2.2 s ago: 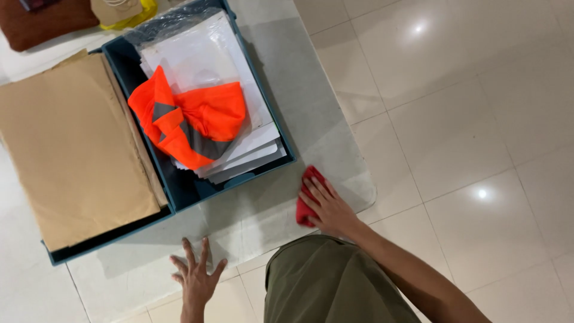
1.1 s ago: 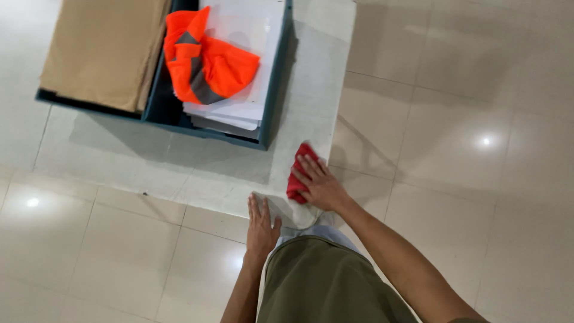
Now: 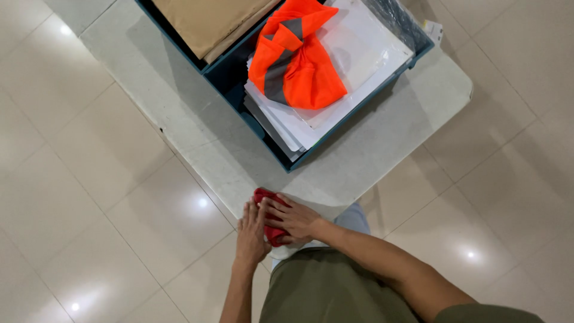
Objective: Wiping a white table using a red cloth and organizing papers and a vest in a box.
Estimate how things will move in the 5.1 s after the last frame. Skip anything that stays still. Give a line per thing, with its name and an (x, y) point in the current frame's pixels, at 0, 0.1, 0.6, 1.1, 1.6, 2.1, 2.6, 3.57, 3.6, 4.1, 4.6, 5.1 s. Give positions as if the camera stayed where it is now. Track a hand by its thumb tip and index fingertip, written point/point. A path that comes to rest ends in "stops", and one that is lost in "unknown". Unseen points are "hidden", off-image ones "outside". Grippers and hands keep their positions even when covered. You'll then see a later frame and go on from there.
red cloth: (273, 216) (289, 209) (389, 140) (311, 192) (346, 168) (358, 157) (299, 199) (395, 133) (399, 131) (404, 118) (318, 185) (331, 176)
left hand: (268, 244)/(263, 200) (277, 240)/(265, 198) (344, 212)/(325, 178) (310, 232)/(283, 207) (306, 243)/(283, 207) (302, 244)/(284, 207) (304, 244)/(277, 207) (341, 209)/(316, 178) (345, 206)/(321, 175) (359, 196)/(338, 162) (318, 227)/(284, 202) (322, 222)/(291, 196)
right hand: (276, 244)/(261, 218) (296, 238)/(273, 213) (387, 167)/(375, 138) (316, 217)/(296, 192) (349, 196)/(332, 169) (355, 184)/(344, 154) (303, 225)/(284, 199) (392, 160)/(381, 130) (396, 157)/(385, 127) (401, 145)/(390, 113) (324, 211)/(302, 186) (338, 203)/(317, 178)

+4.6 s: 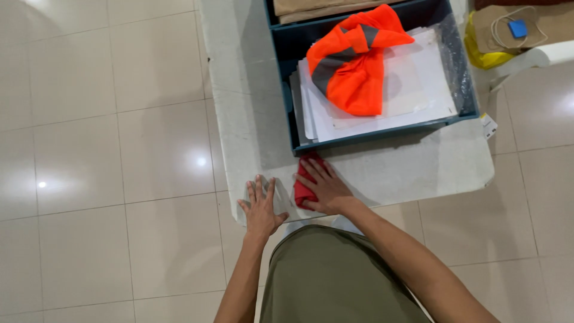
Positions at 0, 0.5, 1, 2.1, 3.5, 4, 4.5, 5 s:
red cloth: (309, 180) (325, 180) (295, 183) (303, 184) (389, 178) (414, 159) (439, 154) (448, 148)
left hand: (288, 218)/(272, 179) (294, 215)/(281, 177) (280, 219)/(261, 184) (277, 221)/(261, 185) (365, 202)/(344, 177) (363, 194)/(339, 172) (400, 186)/(367, 169) (422, 192)/(395, 175)
right hand: (302, 205)/(296, 173) (318, 206)/(313, 174) (287, 207)/(281, 176) (301, 209)/(290, 180) (391, 204)/(378, 176) (409, 179)/(400, 152) (448, 175)/(421, 153) (465, 169)/(433, 153)

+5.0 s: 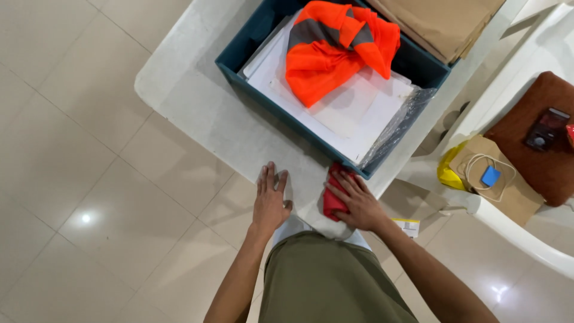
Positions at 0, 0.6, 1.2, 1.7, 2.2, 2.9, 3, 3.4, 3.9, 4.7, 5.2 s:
red cloth: (339, 191) (339, 194) (375, 196) (386, 176) (387, 173) (417, 134) (431, 122) (464, 67) (461, 69) (455, 75) (459, 74)
left hand: (289, 202)/(284, 171) (297, 208)/(286, 171) (336, 199)/(309, 171) (356, 189)/(320, 167) (358, 176)/(330, 161) (376, 172)/(342, 175) (373, 171)/(339, 187) (395, 144)/(360, 161) (404, 136)/(371, 149) (414, 124)/(384, 144) (416, 124)/(385, 138)
right hand: (334, 217)/(326, 185) (339, 223)/(326, 189) (383, 210)/(359, 186) (392, 190)/(374, 168) (393, 183)/(376, 166) (426, 140)/(408, 124) (440, 130)/(420, 111) (475, 77)/(455, 60) (470, 79)/(453, 60) (462, 78)/(448, 59) (464, 78)/(448, 60)

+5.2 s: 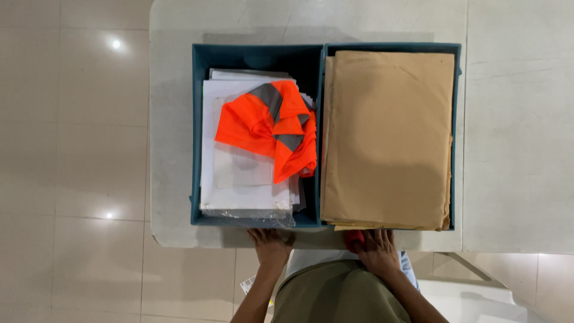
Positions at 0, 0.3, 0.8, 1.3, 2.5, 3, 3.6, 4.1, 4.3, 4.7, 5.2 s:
red cloth: (357, 240) (356, 240) (356, 240) (355, 241) (390, 245) (440, 234) (448, 214) (447, 214) (448, 210) (446, 218) (444, 217)
left hand: (295, 235)/(270, 220) (295, 233)/(271, 218) (295, 235)/(271, 218) (294, 235)/(274, 218) (351, 248)/(337, 224) (389, 250)/(384, 224) (407, 251)/(403, 225) (399, 248)/(387, 223) stops
right hand: (356, 246)/(364, 224) (358, 247)/(361, 232) (355, 246)/(364, 226) (354, 249)/(356, 234) (383, 261)/(385, 229) (425, 254)/(434, 222) (431, 232)/(445, 203) (435, 233)/(444, 201) (434, 232)/(442, 200) (436, 238)/(441, 205) (431, 237)/(440, 204)

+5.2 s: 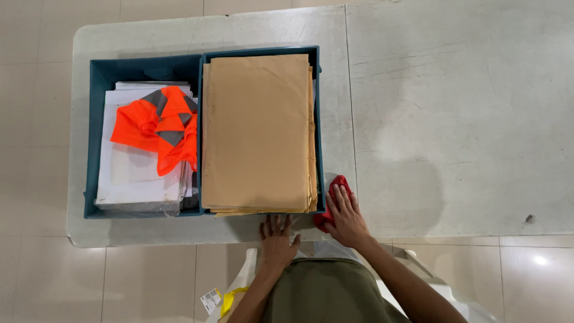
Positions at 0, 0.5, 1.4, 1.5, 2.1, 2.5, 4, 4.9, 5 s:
red cloth: (335, 204) (338, 196) (344, 197) (345, 197) (350, 171) (354, 153) (354, 146) stops
left hand: (299, 236)/(288, 213) (288, 228)/(269, 213) (259, 229)/(247, 217) (260, 228)/(248, 216) (289, 245)/(294, 238) (330, 163)/(332, 147) (326, 146)/(325, 128) stops
right hand: (324, 224)/(330, 192) (329, 218)/(331, 185) (319, 219)/(324, 191) (320, 218)/(324, 191) (338, 190)/(338, 159) (334, 168)/(343, 138) (336, 158)/(346, 128) stops

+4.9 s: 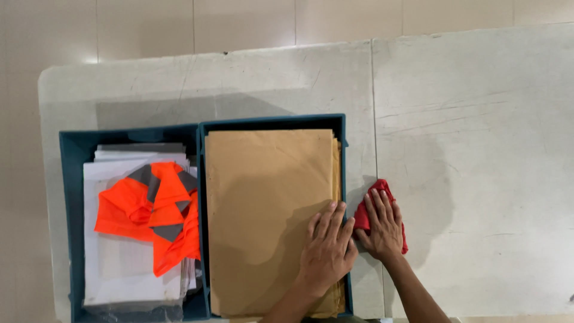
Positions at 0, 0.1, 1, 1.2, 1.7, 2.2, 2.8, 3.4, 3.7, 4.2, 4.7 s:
left hand: (350, 240)/(350, 217) (350, 240)/(350, 218) (350, 240)/(351, 218) (351, 240)/(351, 218) (350, 240)/(352, 218) (352, 240)/(352, 219) (352, 241)/(352, 219) (363, 240)/(358, 208) (354, 209)/(349, 179) (351, 206)/(348, 175) (350, 206)/(349, 174)

